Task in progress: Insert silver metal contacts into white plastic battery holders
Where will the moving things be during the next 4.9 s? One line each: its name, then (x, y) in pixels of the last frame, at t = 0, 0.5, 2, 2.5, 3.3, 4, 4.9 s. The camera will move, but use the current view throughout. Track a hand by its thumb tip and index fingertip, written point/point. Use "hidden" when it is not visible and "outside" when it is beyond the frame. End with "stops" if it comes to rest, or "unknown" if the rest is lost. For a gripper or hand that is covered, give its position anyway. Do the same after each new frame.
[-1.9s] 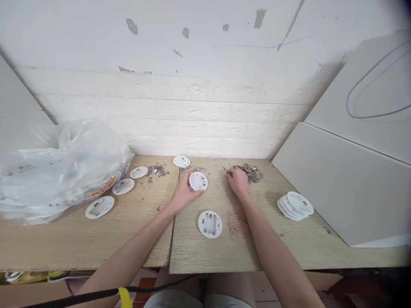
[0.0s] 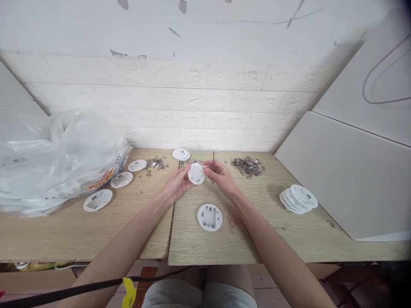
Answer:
round white plastic battery holder: (196, 174) (192, 174) (194, 181) (192, 180) (197, 179) (198, 185) (197, 183)
small thin screwdriver: (213, 162) (215, 162) (204, 173) (204, 171) (209, 167) (205, 170) (206, 173)
left hand: (191, 164)/(197, 166) (198, 176)/(200, 173) (196, 178)/(202, 175) (194, 178)/(200, 175) (202, 179)/(201, 172) (202, 175)/(200, 177) (200, 172)/(201, 175)
right hand: (204, 169)/(203, 165) (203, 172)/(205, 167) (199, 181)/(196, 180) (196, 178)/(197, 178) (203, 171)/(202, 171) (198, 177)/(201, 177) (199, 174)/(200, 176)

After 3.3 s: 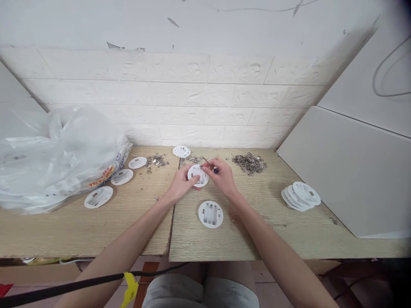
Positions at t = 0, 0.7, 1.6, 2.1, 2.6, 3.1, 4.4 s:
round white plastic battery holder: (198, 176) (198, 182) (197, 180) (197, 182) (197, 180) (194, 167) (194, 169)
small thin screwdriver: (210, 164) (206, 166) (206, 170) (206, 168) (206, 164) (205, 167) (204, 171)
left hand: (203, 176)/(201, 168) (203, 172)/(201, 174) (201, 169)/(201, 172) (203, 173)/(202, 174) (199, 171)/(198, 166) (190, 160)/(196, 159) (192, 161)/(195, 160)
right hand: (203, 167)/(203, 168) (199, 174)/(201, 174) (200, 171)/(201, 173) (200, 174)/(201, 174) (200, 172)/(203, 170) (207, 166)/(205, 173) (207, 172)/(208, 179)

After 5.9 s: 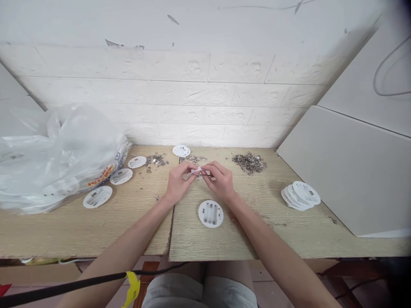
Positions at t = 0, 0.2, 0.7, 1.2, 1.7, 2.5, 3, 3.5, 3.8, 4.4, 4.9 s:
round white plastic battery holder: (198, 172) (198, 173) (195, 186) (197, 190) (197, 190) (197, 192) (196, 173) (196, 171) (195, 178) (199, 195) (199, 194)
small thin screwdriver: (204, 173) (205, 174) (197, 175) (198, 177) (199, 176) (196, 178) (204, 178) (202, 185) (204, 177) (200, 176) (201, 175)
left hand: (200, 173)/(198, 171) (199, 173)/(198, 171) (195, 181)/(196, 179) (197, 185)/(197, 185) (197, 186)/(197, 186) (197, 185)/(196, 186) (195, 172)/(194, 173) (194, 173)/(195, 175) (196, 174)/(198, 173) (200, 188)/(199, 189) (200, 187)/(198, 190)
right hand: (204, 172)/(200, 170) (204, 172)/(200, 168) (200, 181)/(200, 180) (201, 185)/(203, 187) (201, 186)/(203, 188) (202, 187)/(204, 187) (201, 172)/(199, 173) (202, 173)/(199, 175) (199, 173)/(198, 172) (202, 189)/(203, 187) (204, 188)/(204, 188)

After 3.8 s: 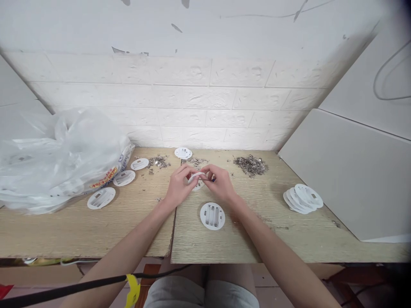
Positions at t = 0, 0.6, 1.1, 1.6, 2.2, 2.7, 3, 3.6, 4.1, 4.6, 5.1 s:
round white plastic battery holder: (196, 180) (201, 197) (201, 196) (200, 196) (195, 174) (195, 173) (196, 173) (188, 172) stops
small thin screwdriver: (205, 180) (201, 178) (202, 177) (203, 180) (205, 184) (205, 185) (206, 183) (230, 161) (231, 165) (207, 172) (207, 174)
left hand: (198, 176)/(200, 175) (201, 190)/(201, 191) (202, 190)/(199, 192) (202, 190)/(199, 192) (200, 175)/(198, 170) (201, 175)/(199, 173) (200, 175)/(199, 173) (191, 163)/(191, 166) (188, 164)/(187, 164) stops
right hand: (201, 175)/(199, 174) (204, 191)/(205, 189) (205, 191)/(206, 190) (203, 190)/(205, 189) (204, 174)/(200, 177) (203, 174)/(199, 176) (203, 174)/(200, 176) (228, 165)/(228, 167) (234, 173)/(232, 172) (208, 175)/(209, 177) (209, 177)/(209, 178)

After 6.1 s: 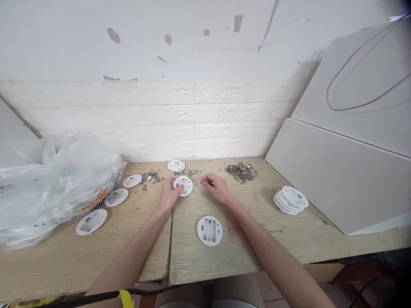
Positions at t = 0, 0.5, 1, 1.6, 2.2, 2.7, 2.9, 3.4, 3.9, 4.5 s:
round white plastic battery holder: (183, 186) (192, 187) (197, 187) (199, 188) (198, 190) (200, 188) (200, 189) (197, 189) (194, 187) (194, 186)
left hand: (185, 185)/(182, 177) (196, 192)/(190, 175) (199, 190)/(200, 179) (199, 189)/(201, 180) (201, 192)/(202, 183) (201, 190)/(201, 181) (201, 189)/(203, 181) (200, 188)/(201, 180) (192, 182)/(198, 180) (190, 179)/(197, 180)

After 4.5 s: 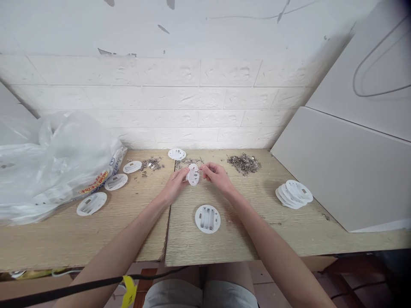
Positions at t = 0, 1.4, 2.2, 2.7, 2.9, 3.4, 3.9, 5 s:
round white plastic battery holder: (193, 175) (185, 171) (186, 172) (188, 172) (188, 174) stops
small thin screwdriver: (200, 170) (195, 174) (195, 175) stops
left hand: (190, 167)/(197, 169) (180, 162)/(189, 164) (181, 162)/(190, 165) (184, 163)/(192, 167) (186, 165)/(193, 173) (189, 170)/(193, 178) (189, 170)/(194, 177) (189, 168)/(195, 174)
right hand: (202, 165)/(201, 172) (200, 174)/(194, 177) (200, 174)/(196, 179) stops

